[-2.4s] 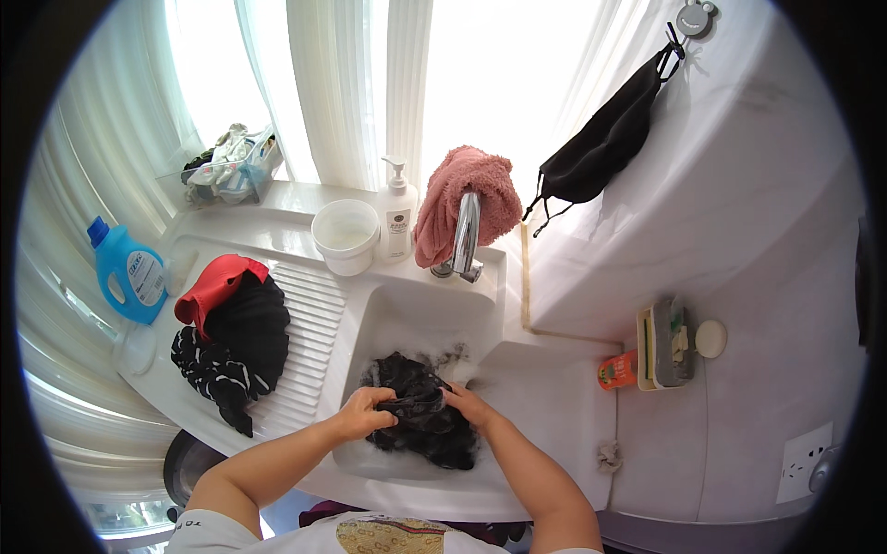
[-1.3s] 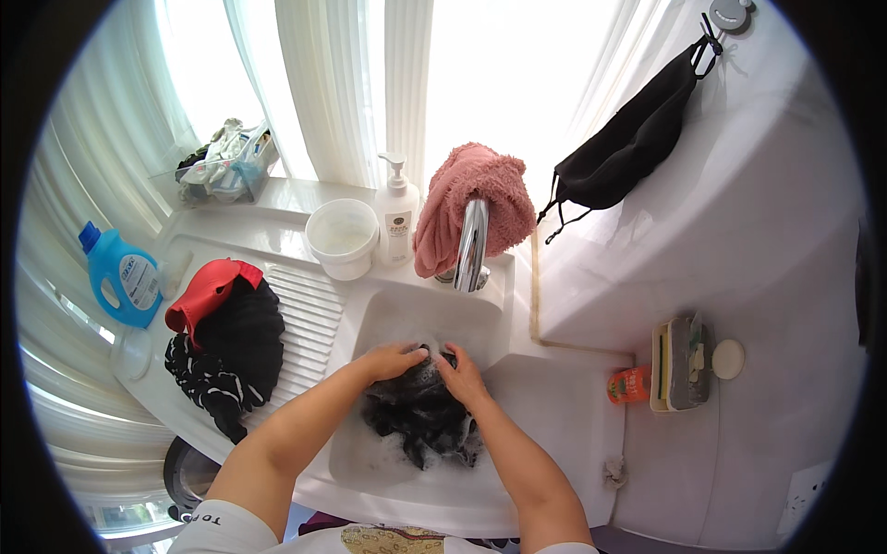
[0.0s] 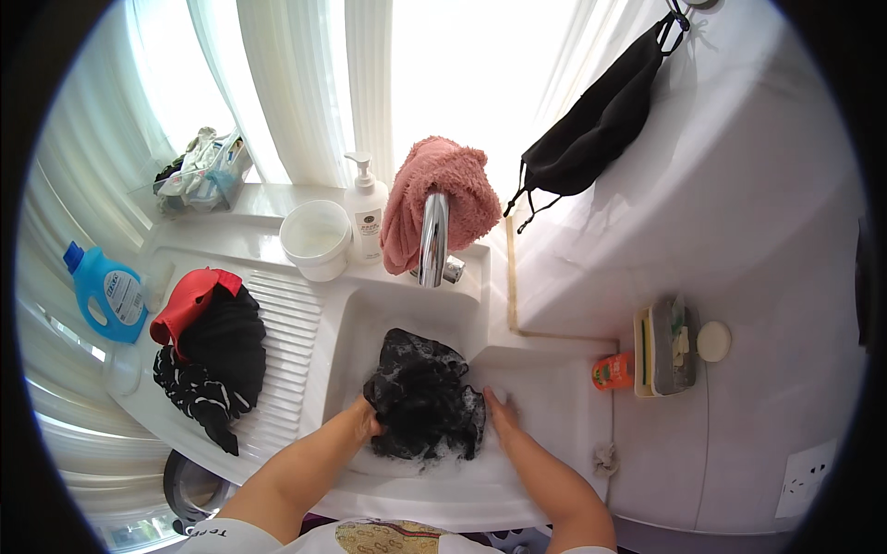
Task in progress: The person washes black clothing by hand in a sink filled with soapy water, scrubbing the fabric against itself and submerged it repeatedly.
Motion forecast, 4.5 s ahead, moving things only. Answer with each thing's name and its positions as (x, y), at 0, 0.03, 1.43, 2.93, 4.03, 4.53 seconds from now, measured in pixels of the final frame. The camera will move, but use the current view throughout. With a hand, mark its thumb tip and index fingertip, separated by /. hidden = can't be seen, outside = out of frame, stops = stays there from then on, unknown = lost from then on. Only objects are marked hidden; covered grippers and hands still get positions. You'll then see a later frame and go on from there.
wet black clothing: (423, 397) (422, 402) (419, 404) (420, 423) stops
left hand: (402, 397)/(403, 391) (399, 399)/(399, 391) (412, 368)/(402, 372) (424, 442)/(434, 418) (397, 359)/(395, 367) (418, 428)/(407, 402)
right hand: (481, 394)/(492, 393) (478, 394)/(487, 396) (430, 336)/(435, 334) (435, 442)/(445, 418) (413, 342)/(429, 342) (427, 467)/(437, 427)

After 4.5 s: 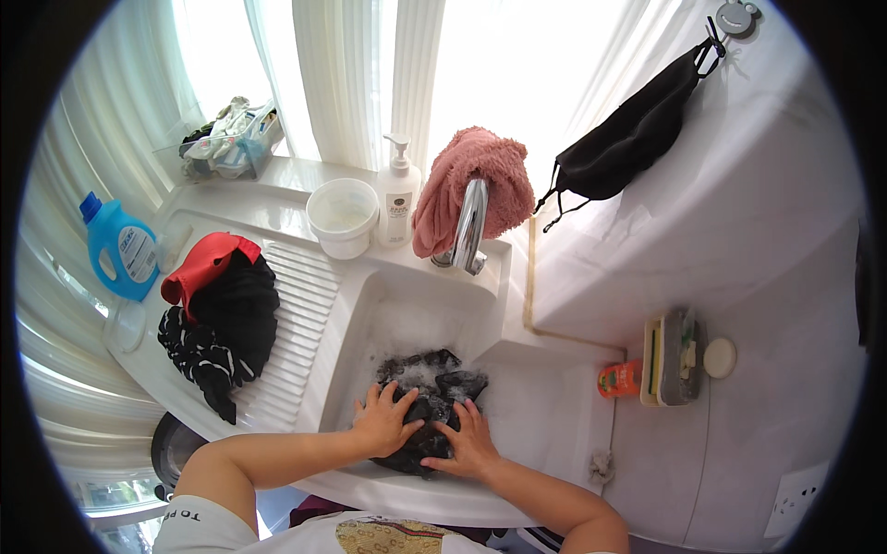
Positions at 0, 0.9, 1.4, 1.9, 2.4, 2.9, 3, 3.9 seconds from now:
wet black clothing: (424, 410) (422, 401) (414, 405) (414, 432) (414, 403) (409, 412) (407, 409) (431, 415)
left hand: (420, 418)/(412, 391) (420, 353)/(420, 354) (407, 410)/(400, 366) (420, 398)/(416, 386) (440, 343)/(417, 329) (417, 431)/(406, 413) (417, 428)/(399, 413) (438, 378)/(426, 375)
right hand: (424, 458)/(439, 419) (482, 379)/(482, 382) (446, 427)/(444, 405) (420, 395)/(425, 379) (443, 382)/(442, 388) (415, 451)/(428, 408) (409, 450)/(418, 407) (480, 364)/(450, 378)

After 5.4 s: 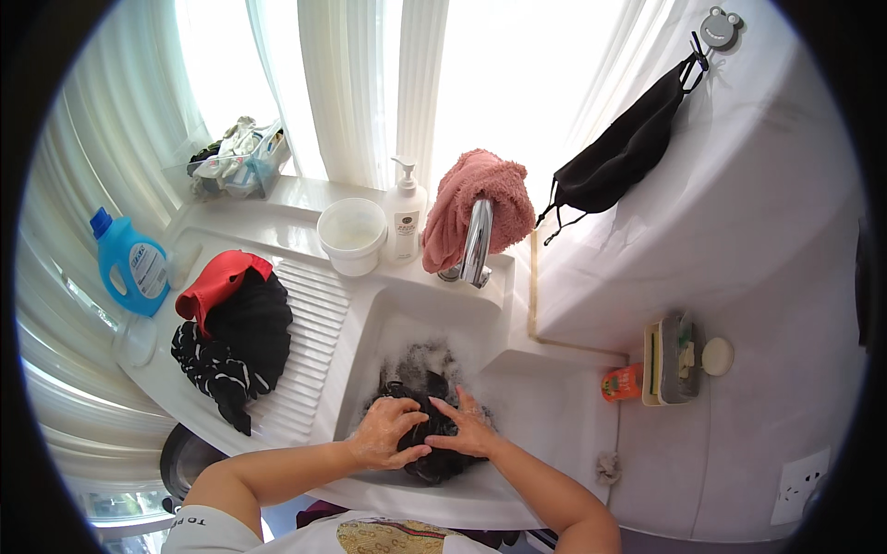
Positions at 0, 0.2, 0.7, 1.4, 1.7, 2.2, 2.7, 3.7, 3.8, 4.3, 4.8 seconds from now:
wet black clothing: (428, 427) (423, 428) (419, 435) (418, 423) (425, 437) (429, 430) (432, 392) (422, 406) (431, 401) (427, 420) (417, 433)
left hand: (429, 449)/(419, 416) (426, 433)/(406, 403) (428, 394)/(420, 394) (424, 461)/(411, 416) (433, 417)/(419, 408) (416, 383)/(413, 376) (370, 336)/(404, 348) (421, 440)/(401, 432) (393, 396)/(386, 391) (416, 422)/(404, 410) (414, 384)/(405, 376)
right hand: (429, 445)/(434, 401) (414, 460)/(422, 421) (422, 410)/(433, 402) (433, 448)/(434, 426) (435, 430)/(437, 422) (444, 396)/(449, 388) (489, 375)/(488, 362) (449, 373)/(451, 358) (460, 374)/(455, 355) (412, 458)/(420, 406) (413, 391)/(414, 371)

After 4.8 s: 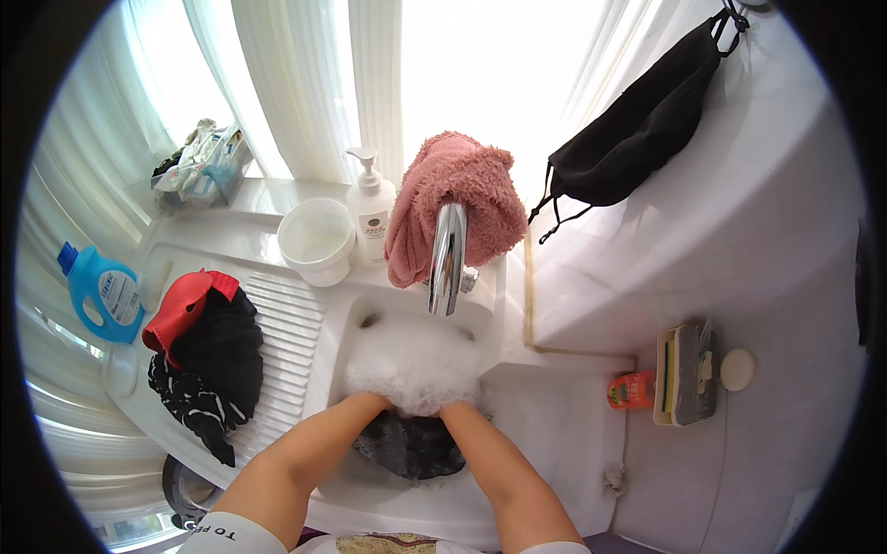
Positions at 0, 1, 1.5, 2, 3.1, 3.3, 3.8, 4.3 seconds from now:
wet black clothing: (412, 442) (425, 426) (413, 444) (421, 455) (420, 423) (418, 426) (408, 445) (415, 440)
left hand: (405, 389)/(395, 380) (414, 431)/(396, 405) (396, 378)/(384, 377) (424, 497)/(415, 442) (385, 397)/(404, 401) (406, 431)/(414, 422) (412, 431)/(391, 401) (428, 423)/(417, 417)
right hand: (402, 400)/(403, 379) (432, 430)/(422, 407) (415, 383)/(422, 365) (430, 508)/(431, 458) (469, 390)/(480, 392) (465, 358)/(438, 376) (437, 469)/(452, 415) (422, 434)/(428, 402)

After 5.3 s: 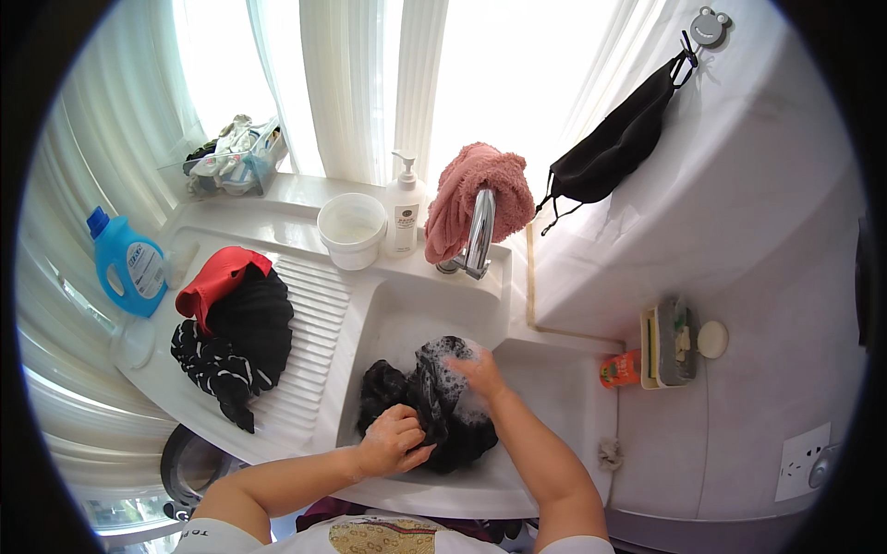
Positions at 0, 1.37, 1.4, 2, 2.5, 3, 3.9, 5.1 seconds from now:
wet black clothing: (428, 407) (434, 409) (435, 409) (441, 415) (425, 412) (435, 404) (430, 404) (425, 430)
left hand: (431, 446)/(417, 441) (420, 377)/(421, 365) (418, 379)/(420, 368) (428, 438)/(433, 421) (403, 382)/(405, 373) (404, 398)/(388, 358) (432, 346)/(433, 359) (411, 390)/(406, 366)
right hand: (446, 359)/(445, 350) (460, 378)/(448, 383) (469, 378)/(455, 384) (445, 439)/(448, 418) (483, 413)/(492, 387) (470, 373)/(474, 352) (444, 371)/(448, 369) (414, 384)/(417, 378)

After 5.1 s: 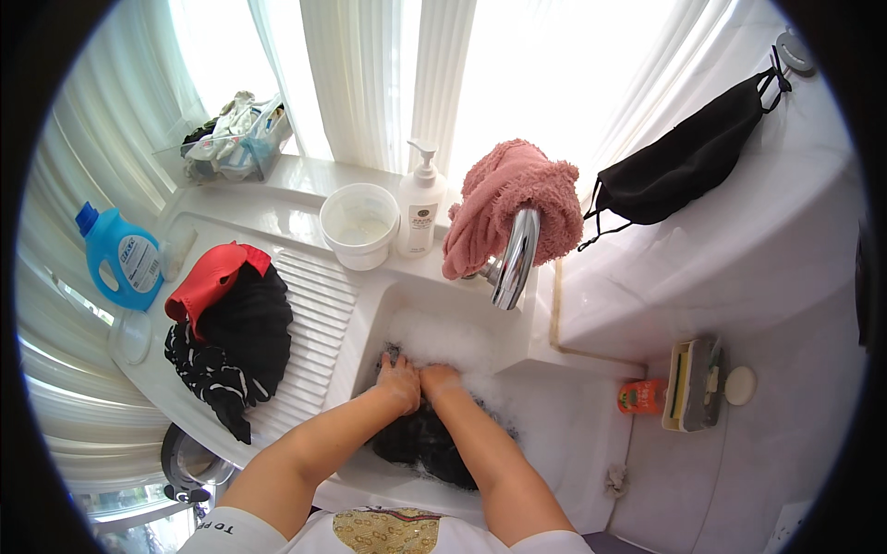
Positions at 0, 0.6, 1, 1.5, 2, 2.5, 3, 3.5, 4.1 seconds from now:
wet black clothing: (430, 436) (429, 445) (430, 444) (438, 441) (438, 429) (435, 420) (443, 420) (435, 409) (437, 427)
left hand: (418, 396)/(415, 368) (414, 436)/(412, 403) (416, 436)/(413, 403) (408, 417)/(412, 388) (436, 458)/(444, 399) (417, 416)/(418, 409) (425, 403)/(428, 378) (411, 437)/(431, 400) (427, 414)/(431, 383)
right hand: (422, 386)/(425, 379) (431, 385)/(430, 381) (433, 381)/(433, 379) (491, 398)/(490, 395) (437, 475)/(451, 413) (439, 425)/(445, 403) (475, 397)/(488, 378) (450, 456)/(444, 411) (460, 426)/(458, 397)

